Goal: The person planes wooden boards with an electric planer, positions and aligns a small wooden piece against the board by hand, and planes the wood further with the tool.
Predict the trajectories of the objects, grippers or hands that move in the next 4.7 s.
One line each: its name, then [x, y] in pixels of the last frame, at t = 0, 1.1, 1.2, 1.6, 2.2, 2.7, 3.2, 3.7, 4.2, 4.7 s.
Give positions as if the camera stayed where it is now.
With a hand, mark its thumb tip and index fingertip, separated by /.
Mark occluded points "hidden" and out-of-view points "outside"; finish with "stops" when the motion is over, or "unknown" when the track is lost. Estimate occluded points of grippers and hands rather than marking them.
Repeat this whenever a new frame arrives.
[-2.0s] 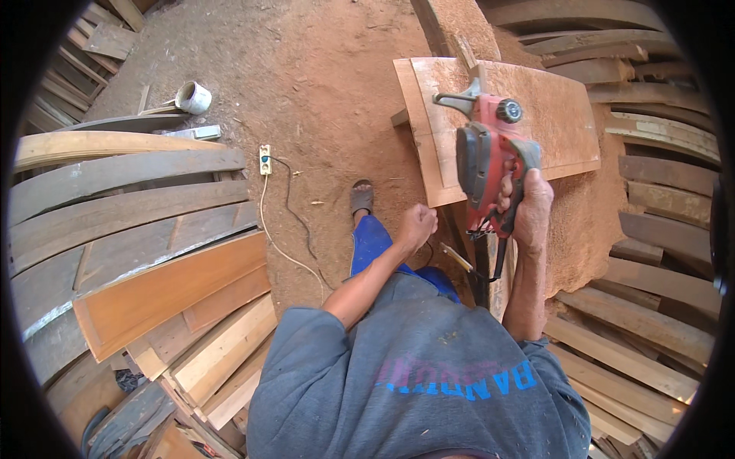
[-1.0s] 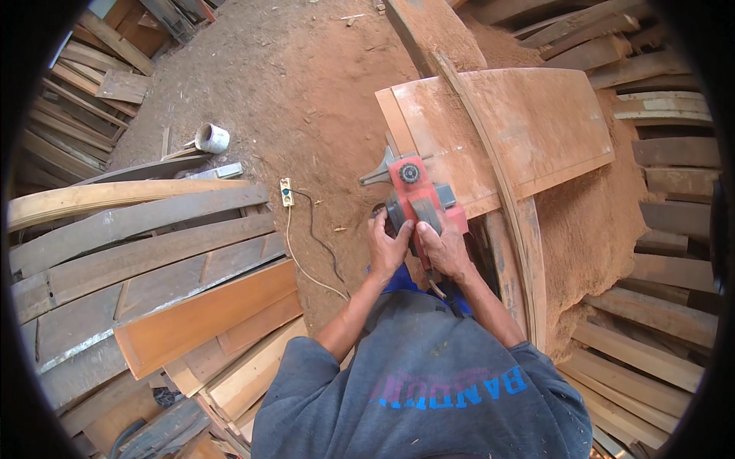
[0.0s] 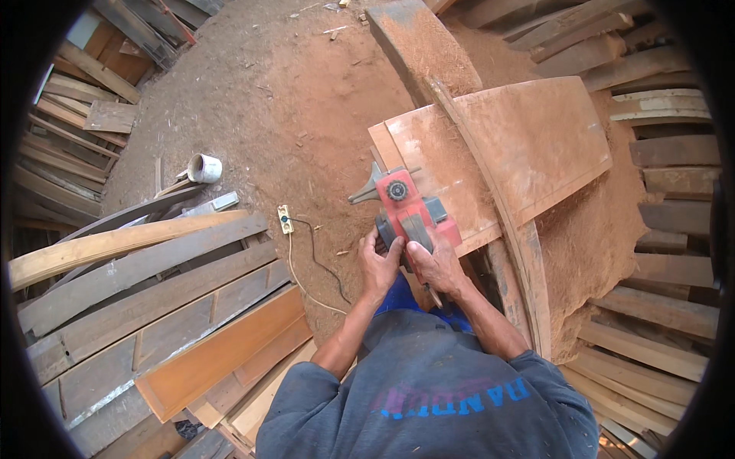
red electric planer: [405, 216] [416, 239] [423, 258] [417, 244] [374, 146] [403, 115] [414, 148] [412, 219] [371, 136] [393, 185]
left hand: [398, 233]/[387, 224] [407, 258]/[397, 244] [414, 280]/[402, 265] [406, 263]/[395, 251] [363, 164]/[357, 159] [407, 192]/[407, 193] [438, 261]/[434, 265] [400, 247]/[379, 233] [360, 153]/[356, 149] [381, 202]/[371, 191]
right hand: [406, 234]/[408, 235] [421, 265]/[424, 258] [430, 289]/[431, 279] [418, 274]/[424, 268] [370, 155]/[381, 164] [455, 84]/[423, 94] [451, 140]/[438, 149] [418, 241]/[415, 240] [367, 143]/[375, 150] [391, 201]/[397, 202]

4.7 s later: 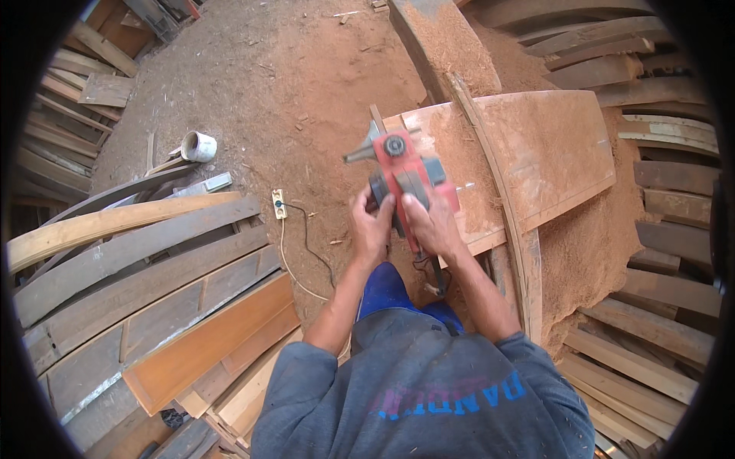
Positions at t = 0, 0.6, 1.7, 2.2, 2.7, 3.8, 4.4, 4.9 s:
red electric planer: [405, 179] [411, 184] [395, 144] [372, 188] [409, 284] [446, 300] [407, 287] [436, 276]
left hand: [390, 195]/[379, 182] [395, 197]/[386, 186] [369, 150]/[369, 146] [291, 120]/[292, 122] [407, 174]/[406, 177] [432, 267]/[432, 266] [396, 304]/[376, 283] [423, 290]/[404, 270]
right hand: [404, 196]/[408, 196] [414, 200]/[415, 207] [389, 154]/[392, 154] [366, 214]/[373, 206] [393, 309]/[400, 295] [437, 299]/[441, 304] [413, 316]/[411, 307] [437, 308]/[436, 296]

